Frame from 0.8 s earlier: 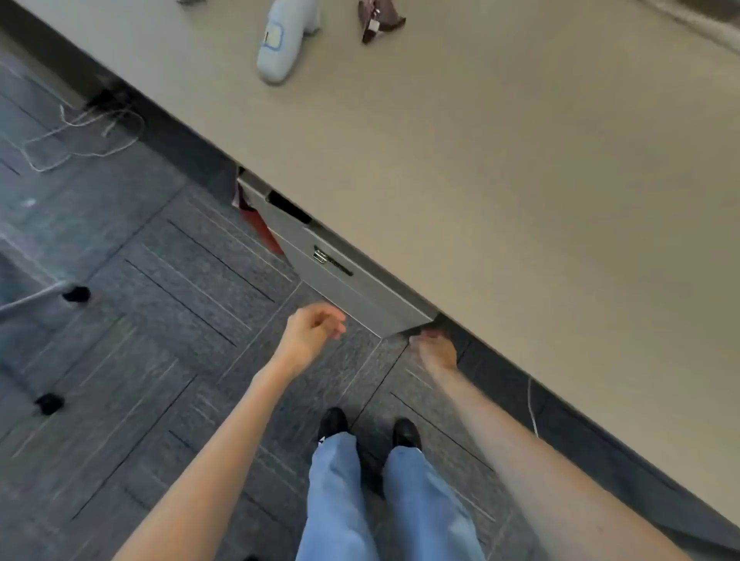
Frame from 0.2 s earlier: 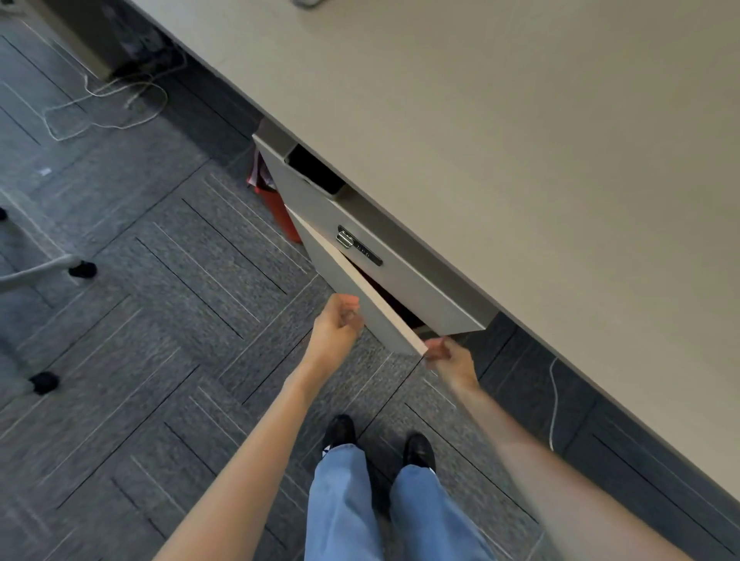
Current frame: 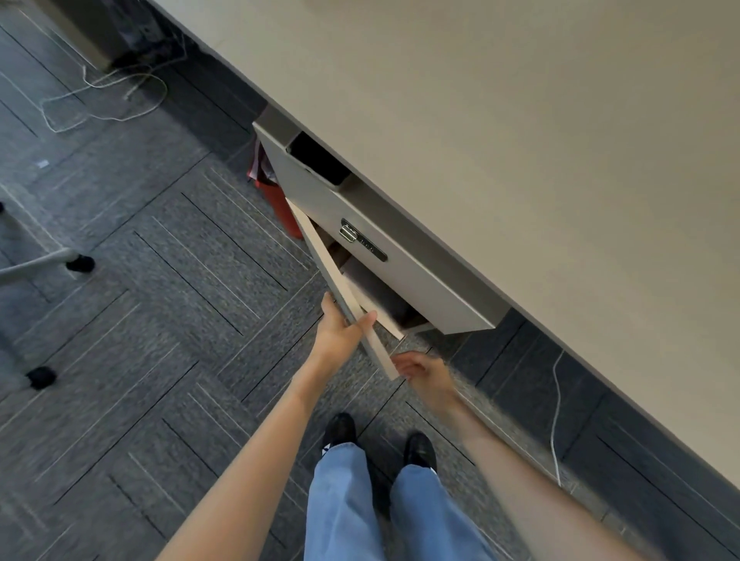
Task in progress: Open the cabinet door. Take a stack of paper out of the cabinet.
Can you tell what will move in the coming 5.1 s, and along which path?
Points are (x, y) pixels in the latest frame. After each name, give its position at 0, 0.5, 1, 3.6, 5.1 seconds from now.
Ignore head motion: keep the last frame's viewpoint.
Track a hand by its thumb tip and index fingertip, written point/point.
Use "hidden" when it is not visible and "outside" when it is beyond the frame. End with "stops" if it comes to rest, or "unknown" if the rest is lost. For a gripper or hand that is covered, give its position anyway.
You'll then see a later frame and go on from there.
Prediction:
beige cabinet door: (341, 289) (313, 303) (283, 290) (246, 261) (246, 261)
stack of white paper: (372, 289) (372, 289) (372, 289) (383, 276) (83, 536)
left hand: (374, 313)/(335, 291) (328, 333)/(313, 295) (259, 334)/(256, 312) (340, 282)/(335, 266) outside/(57, 502)
right hand: (412, 375)/(387, 374) (383, 361)/(371, 360) (365, 333)/(357, 334) (389, 303)/(394, 304) (288, 503)/(272, 464)

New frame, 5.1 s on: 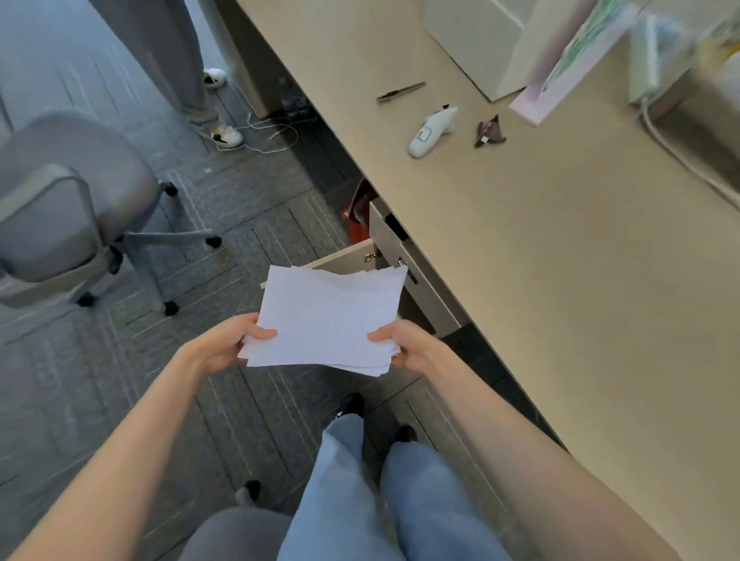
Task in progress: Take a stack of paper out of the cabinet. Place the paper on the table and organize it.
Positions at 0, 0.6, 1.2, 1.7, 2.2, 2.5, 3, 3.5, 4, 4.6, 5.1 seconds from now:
stack of white paper: (327, 318) (486, 243) (619, 253) outside outside outside outside outside (705, 198) (600, 223) (607, 217)
left hand: (280, 334)/(288, 327) (420, 285)/(428, 243) (555, 264)/(555, 246) (739, 164)/outside outside outside outside outside (725, 152)/(716, 156) (634, 184)/(615, 181) (633, 171)/(598, 155)
right hand: (367, 340)/(364, 329) (524, 305)/(515, 285) (628, 317)/(631, 299) outside outside outside outside outside outside (659, 220)/(659, 234) (666, 226)/(691, 240)

